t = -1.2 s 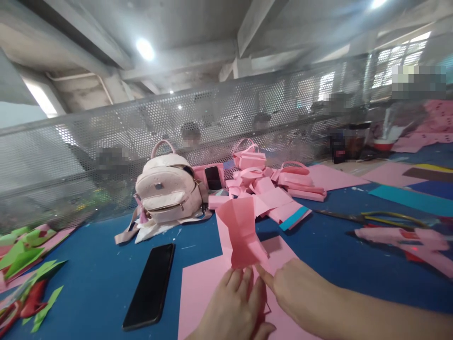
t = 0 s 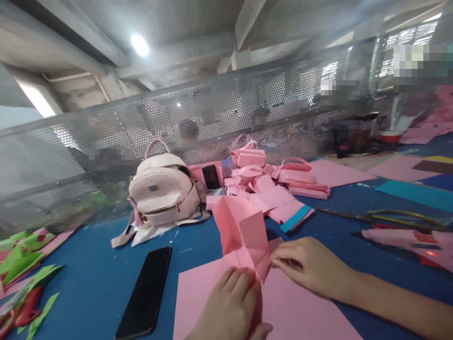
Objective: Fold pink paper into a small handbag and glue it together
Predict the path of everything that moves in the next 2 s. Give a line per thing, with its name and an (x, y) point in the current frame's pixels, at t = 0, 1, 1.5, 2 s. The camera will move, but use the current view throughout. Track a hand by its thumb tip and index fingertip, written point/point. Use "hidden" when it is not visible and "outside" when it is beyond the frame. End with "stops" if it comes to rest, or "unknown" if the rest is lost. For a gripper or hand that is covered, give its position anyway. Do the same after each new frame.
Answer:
folded pink paper handbag piece: (244, 238) (249, 239) (253, 232) (263, 234)
pink hot glue gun: (419, 245) (419, 245) (419, 245) (405, 260)
left hand: (270, 326)/(263, 283) (248, 288)/(256, 286) (248, 269)/(248, 273) (251, 270)/(255, 279)
right hand: (275, 258)/(274, 269) (275, 267)/(287, 275) unknown

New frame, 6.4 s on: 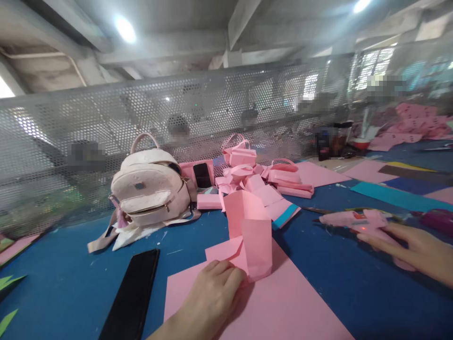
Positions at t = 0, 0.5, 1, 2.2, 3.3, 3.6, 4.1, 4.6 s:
folded pink paper handbag piece: (249, 238) (257, 239) (260, 238) (235, 231) stops
left hand: (244, 281)/(244, 288) (229, 279)/(242, 274) (238, 275)/(245, 281) (230, 263)/(233, 268) (231, 267)/(235, 272) stops

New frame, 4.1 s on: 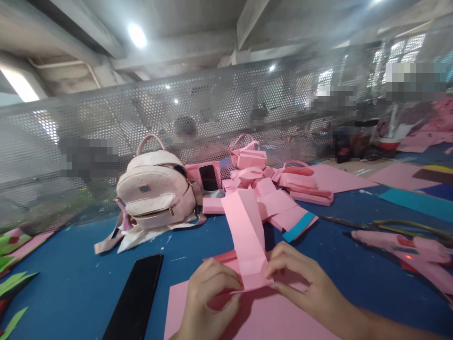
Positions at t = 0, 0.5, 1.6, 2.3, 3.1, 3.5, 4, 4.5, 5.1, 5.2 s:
folded pink paper handbag piece: (248, 246) (247, 246) (251, 248) (267, 268) (253, 317) (257, 312) stops
left hand: (238, 288)/(242, 296) (237, 287)/(243, 295) (241, 292)/(246, 299) (238, 297)/(244, 313) (220, 283)/(223, 251) (225, 286)/(241, 266) (223, 277)/(234, 267) (222, 274)/(230, 263) (223, 277)/(226, 281) (223, 277)/(227, 282)
right hand: (267, 277)/(270, 281) (268, 283)/(269, 283) (272, 293)/(273, 276) (290, 292)/(280, 225) (231, 302)/(234, 304) (225, 274)/(237, 291) (226, 277)/(245, 298) (228, 271)/(227, 276) (228, 274)/(229, 273) (229, 273)/(221, 259)

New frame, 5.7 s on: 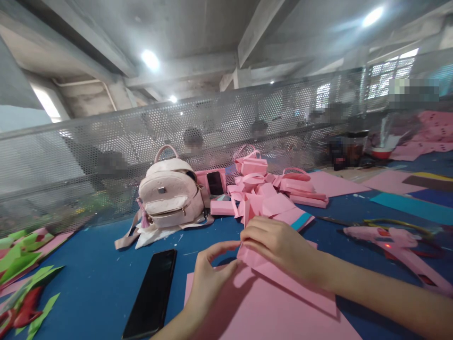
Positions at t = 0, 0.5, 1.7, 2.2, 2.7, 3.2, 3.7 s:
left hand: (240, 258)/(242, 246) (240, 257)/(238, 246) (249, 272)/(229, 230) (252, 275)/(233, 230) (258, 279)/(241, 234) (261, 277)/(239, 231) (261, 281)/(242, 231)
right hand: (247, 241)/(244, 247) (246, 233)/(246, 237) (250, 236)/(250, 243) (253, 248)/(245, 254) (252, 253)/(246, 262) (251, 256)/(246, 266) (253, 256)/(246, 266)

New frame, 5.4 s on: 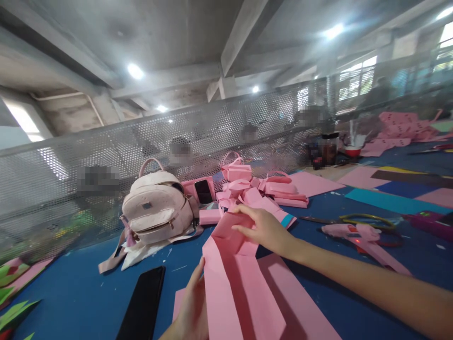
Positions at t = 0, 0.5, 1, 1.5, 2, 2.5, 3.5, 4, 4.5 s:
folded pink paper handbag piece: (237, 274) (242, 274) (208, 246) (202, 230) (203, 230) (217, 253) (230, 296) (223, 289) (217, 283)
pink hot glue gun: (357, 234) (357, 234) (357, 234) (357, 234) (357, 234) (357, 234) (357, 234) (347, 234) (340, 234)
right hand: (235, 225)/(230, 213) (239, 218)/(237, 216) (241, 220)/(234, 214) (233, 238)/(226, 229) (234, 251)/(229, 248) (250, 254)/(252, 266) (238, 246)/(243, 253) unknown

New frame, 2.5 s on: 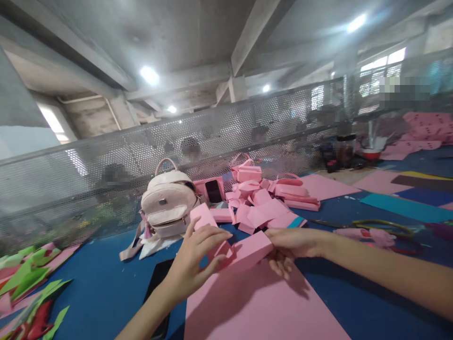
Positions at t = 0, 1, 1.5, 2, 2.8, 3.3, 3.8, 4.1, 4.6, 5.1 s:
folded pink paper handbag piece: (230, 247) (242, 286) (235, 280) (229, 275) (224, 275) (225, 275) (225, 274) (224, 274) (221, 272) (220, 272)
pink hot glue gun: (369, 237) (369, 237) (360, 239) (354, 240) (282, 262) (284, 263) (283, 261) (282, 263) (285, 267) (286, 272)
left hand: (223, 257)/(234, 237) (252, 288)/(247, 273) unknown
right hand: (261, 251)/(262, 261) (250, 241)/(254, 249) unknown

